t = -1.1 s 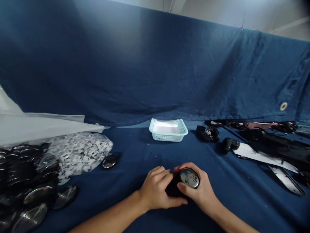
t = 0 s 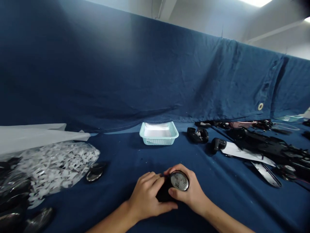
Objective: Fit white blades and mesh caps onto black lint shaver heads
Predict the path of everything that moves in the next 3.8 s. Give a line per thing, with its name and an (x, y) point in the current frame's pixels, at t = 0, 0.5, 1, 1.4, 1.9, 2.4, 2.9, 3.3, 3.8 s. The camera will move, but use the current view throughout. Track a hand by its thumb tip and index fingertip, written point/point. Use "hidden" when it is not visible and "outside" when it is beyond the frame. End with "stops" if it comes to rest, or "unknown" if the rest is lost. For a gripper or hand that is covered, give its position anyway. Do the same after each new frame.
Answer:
black lint shaver body: (166, 190) (168, 197) (167, 191) (171, 194) (171, 199) (169, 199) (166, 190) (160, 171) (163, 209)
round metal mesh cap: (179, 181) (182, 184) (179, 178) (182, 179) (183, 184) (182, 186) (179, 181) (163, 160) (166, 187)
left hand: (181, 212)/(169, 185) (184, 222)/(169, 191) (179, 205)/(167, 185) (186, 215)/(170, 183) (182, 210)/(170, 187) (178, 212)/(171, 187) (169, 195)/(168, 178) (165, 180)/(155, 167) (169, 229)/(155, 217)
right hand: (170, 193)/(171, 177) (172, 196)/(171, 181) (169, 186)/(172, 174) (174, 191)/(173, 174) (176, 198)/(174, 180) (175, 200)/(172, 182) (168, 187)/(170, 171) (179, 166)/(175, 156) (177, 165)/(173, 164)

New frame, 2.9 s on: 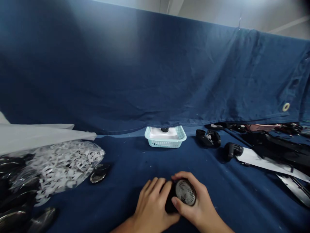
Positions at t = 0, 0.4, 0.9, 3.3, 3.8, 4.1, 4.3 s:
black lint shaver body: (171, 201) (164, 176) (166, 227) hidden hidden hidden hidden
round metal mesh cap: (186, 192) (168, 164) (171, 200) hidden hidden hidden hidden
left hand: (174, 206)/(173, 186) (170, 187)/(159, 171) outside unknown
right hand: (173, 198)/(175, 179) (186, 173)/(182, 161) (183, 172)/(179, 170) (163, 129)/(166, 130) (164, 125)/(166, 124) (163, 122)/(166, 121) (164, 126)/(173, 127)

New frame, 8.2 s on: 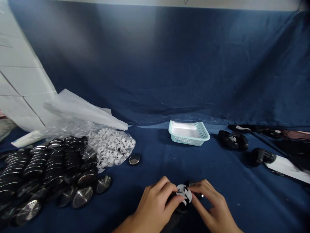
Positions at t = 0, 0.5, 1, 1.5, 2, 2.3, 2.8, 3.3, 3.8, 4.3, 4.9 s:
left hand: (180, 196)/(179, 196) (176, 190)/(174, 193) (174, 188)/(175, 191) (175, 189)/(175, 193) (175, 190)/(174, 193) (175, 199)/(179, 198) (178, 217)/(179, 194) (170, 230)/(177, 194) (167, 220)/(176, 183) (169, 222)/(178, 184) (171, 221)/(179, 185)
right hand: (192, 196)/(188, 194) (187, 196)/(184, 197) (188, 197)/(184, 196) (189, 197)/(186, 197) (189, 196)/(182, 185) (185, 197)/(179, 189) (183, 198)/(179, 192) (184, 203)/(181, 193) (182, 211)/(176, 192) (194, 210)/(186, 200) (189, 212)/(181, 197)

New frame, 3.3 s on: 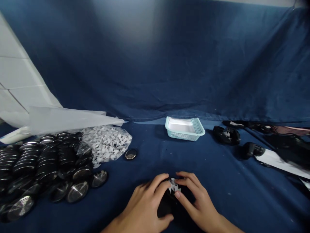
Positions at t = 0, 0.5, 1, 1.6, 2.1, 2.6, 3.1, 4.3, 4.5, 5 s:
left hand: (165, 219)/(172, 186) (162, 211)/(172, 176) (164, 213)/(173, 177) (166, 212)/(174, 178) (166, 212)/(174, 178) (166, 208)/(175, 179) (166, 208)/(172, 175) (171, 216)/(173, 179) (168, 214)/(171, 178) (168, 214)/(169, 176)
right hand: (179, 194)/(176, 185) (176, 201)/(172, 184) (188, 201)/(181, 191) (183, 202)/(175, 189) (188, 196)/(181, 186) (180, 197)/(174, 181) (189, 202)/(181, 190) (186, 198)/(182, 190) (185, 204)/(179, 193) (183, 198)/(180, 183)

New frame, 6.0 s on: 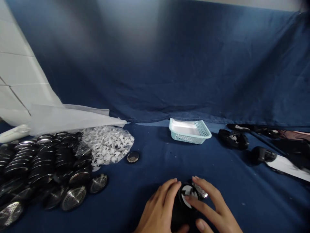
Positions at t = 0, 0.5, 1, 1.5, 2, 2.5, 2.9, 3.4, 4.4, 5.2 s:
round metal mesh cap: (200, 189) (200, 189) (200, 189) (200, 189) (200, 189) (200, 189) (200, 187) (211, 182) (196, 201) (197, 200)
left hand: (179, 226)/(181, 184) (179, 226)/(179, 182) (182, 229)/(181, 184) (180, 230)/(180, 184) (180, 231)/(180, 184) (177, 230)/(182, 189) (177, 229)/(183, 189) (175, 220)/(181, 204) (175, 223)/(182, 210) (182, 226)/(183, 201)
right hand: (197, 221)/(189, 199) (200, 209)/(193, 191) (195, 215)/(188, 192) (200, 217)/(194, 202) (193, 214)/(188, 191) (199, 227)/(191, 204) (206, 189)/(201, 182) (212, 190)/(209, 174) (200, 217)/(193, 192) (209, 219)/(194, 189)

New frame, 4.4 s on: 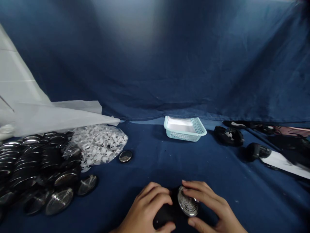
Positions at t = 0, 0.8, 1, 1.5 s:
round metal mesh cap: (188, 201) (190, 203) (191, 202) (194, 205)
left hand: (165, 225)/(173, 211) (171, 228)/(173, 203) (172, 230)/(172, 203) (172, 232)/(176, 209)
right hand: (190, 219)/(183, 193) (200, 220)/(185, 190) (199, 222)/(188, 184) (194, 221)/(188, 183)

